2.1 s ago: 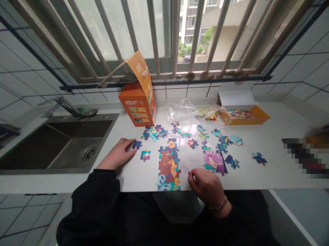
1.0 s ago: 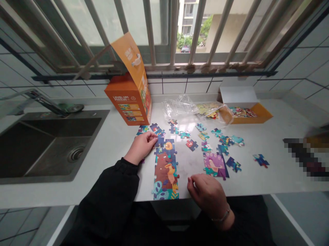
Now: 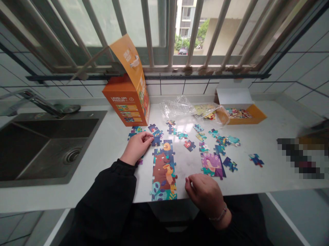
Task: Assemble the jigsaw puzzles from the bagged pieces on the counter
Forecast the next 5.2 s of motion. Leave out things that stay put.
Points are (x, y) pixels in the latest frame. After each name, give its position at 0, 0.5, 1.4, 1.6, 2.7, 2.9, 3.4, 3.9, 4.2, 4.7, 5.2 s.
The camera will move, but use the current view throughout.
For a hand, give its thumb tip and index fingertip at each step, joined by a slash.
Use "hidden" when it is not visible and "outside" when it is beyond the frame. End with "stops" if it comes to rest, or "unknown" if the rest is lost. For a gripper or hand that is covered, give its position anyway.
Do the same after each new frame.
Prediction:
navy blue puzzle piece: (156, 141) (158, 142) (155, 142) (152, 145) (149, 148) (150, 148) (142, 146) stops
red fox puzzle piece: (190, 146) (190, 146) (190, 146) (190, 146) (190, 146) (190, 146) (190, 146) (190, 146) (190, 146) (189, 146) (188, 156)
left hand: (153, 139)/(153, 138) (155, 140)/(155, 140) (152, 139)/(152, 139) (150, 142)/(150, 142) (147, 144)/(147, 146) (146, 144)/(146, 145) (140, 143)/(139, 144) (141, 141)/(139, 142) (139, 138)/(137, 140) (139, 139)/(137, 141) (137, 141)/(137, 144)
right hand: (188, 179)/(191, 188) (188, 180)/(190, 187) (188, 179)/(191, 187) (188, 180)/(191, 187) (188, 180)/(191, 188) (188, 179)/(190, 188) (188, 179)/(190, 186) (189, 177)/(190, 184) (192, 161)/(191, 158) (192, 151)/(192, 146) (191, 165)/(194, 158)

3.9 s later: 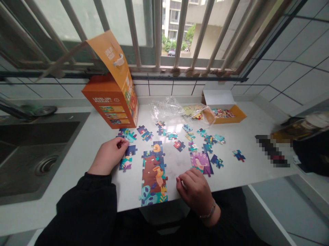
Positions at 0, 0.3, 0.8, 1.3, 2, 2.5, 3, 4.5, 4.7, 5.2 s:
red fox puzzle piece: (179, 146) (179, 146) (178, 147) (177, 158) (144, 172) (133, 163) (136, 169) stops
left hand: (128, 144)/(127, 146) (127, 142)/(125, 144) (127, 142)/(125, 145) (125, 145)/(125, 148) (141, 175)/(140, 169) (130, 164)/(132, 157) (133, 169)/(136, 163) (134, 163)/(138, 158) (126, 162)/(130, 159) (121, 157)/(125, 156)
right hand: (179, 179)/(180, 185) (182, 162)/(181, 158) (181, 152)/(182, 147) (180, 166)/(183, 159) (158, 191)/(156, 184) (162, 191)/(156, 183) stops

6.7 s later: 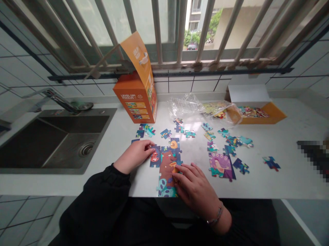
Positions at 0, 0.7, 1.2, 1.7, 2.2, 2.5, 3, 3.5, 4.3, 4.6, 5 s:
navy blue puzzle piece: (135, 141) (135, 141) (135, 141) (135, 141) (135, 141) (134, 144) (148, 141) (157, 141) stops
left hand: (154, 149)/(154, 149) (156, 155)/(159, 156) (157, 161)/(160, 159) (140, 162)/(141, 158) (137, 164)/(137, 156) (133, 148)/(133, 143) (147, 139)/(145, 139) (154, 139)/(153, 140) (158, 144)/(159, 145) (157, 145)/(160, 147) (153, 151)/(158, 146)

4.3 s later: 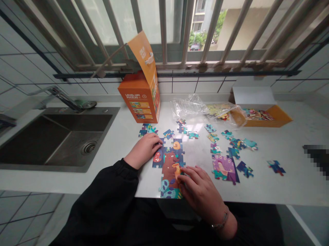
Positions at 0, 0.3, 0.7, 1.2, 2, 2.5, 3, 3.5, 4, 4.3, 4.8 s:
teal and blue patterned puzzle piece: (193, 135) (193, 135) (193, 135) (193, 135) (193, 135) (193, 135) (189, 132) (184, 133) (189, 136) stops
left hand: (161, 144)/(162, 145) (159, 145)/(163, 147) (156, 151)/(161, 146) (158, 151)/(162, 147) (162, 155)/(165, 149) (161, 153)/(163, 147) (158, 151)/(161, 149) (145, 143)/(149, 141) (135, 135)/(136, 131) (142, 135)/(140, 130) (140, 135)/(136, 131)
right hand: (183, 185)/(178, 179) (183, 185)/(178, 179) (183, 184)/(178, 178) (183, 184)/(178, 179) (183, 185)/(177, 178) (183, 184)/(177, 179) (187, 135)/(187, 131) (185, 135)/(185, 134) (190, 137)/(190, 131) (190, 137)/(190, 130) (192, 136)/(190, 129)

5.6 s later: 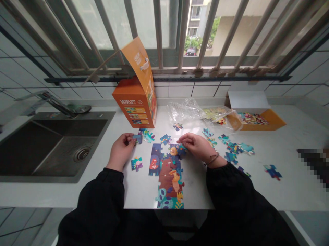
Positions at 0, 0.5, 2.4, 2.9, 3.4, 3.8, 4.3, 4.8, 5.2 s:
teal and blue patterned puzzle piece: (182, 150) (177, 149) (194, 166) stops
dark teal puzzle piece: (231, 157) (231, 157) (231, 157) (233, 157) (217, 152) (213, 155) (214, 184) (201, 189) (198, 186)
left hand: (136, 140)/(133, 137) (135, 140)/(133, 136) (131, 140)/(127, 141) (130, 140)/(128, 142) (145, 143)/(144, 143) stops
right hand: (183, 144)/(180, 141) (182, 146)/(179, 141) (239, 163)/(236, 154) (236, 163)/(235, 155) (227, 159)/(225, 150) (221, 162)/(217, 153) (223, 191)/(216, 178) (210, 200)/(204, 186) (239, 178)/(238, 168)

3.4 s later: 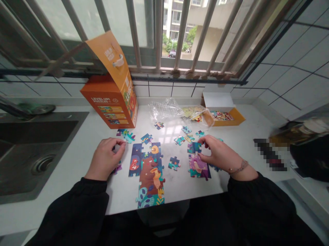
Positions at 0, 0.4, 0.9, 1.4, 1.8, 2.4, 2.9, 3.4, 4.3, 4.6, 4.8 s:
dark teal puzzle piece: (194, 148) (191, 150) (192, 176) (181, 184) (179, 181) (179, 181) (179, 181) hidden hidden hidden hidden
navy puzzle piece with teal leaves: (216, 163) (216, 163) (216, 163) (216, 163) (216, 164) (221, 167) (195, 158) (144, 148) stops
left hand: (123, 145)/(123, 145) (124, 146)/(123, 146) (124, 146)/(123, 146) (124, 146)/(123, 145) (124, 146)/(123, 146) (124, 146)/(123, 145) (127, 147)/(127, 147) (140, 159)/(141, 155) stops
right hand: (202, 153)/(200, 145) (197, 156)/(194, 148) (199, 181)/(193, 171) (188, 192)/(183, 180) (212, 168)/(211, 159) (220, 167)/(220, 159) (196, 156)/(195, 154) (148, 144)/(148, 144) (147, 147)/(147, 144) stops

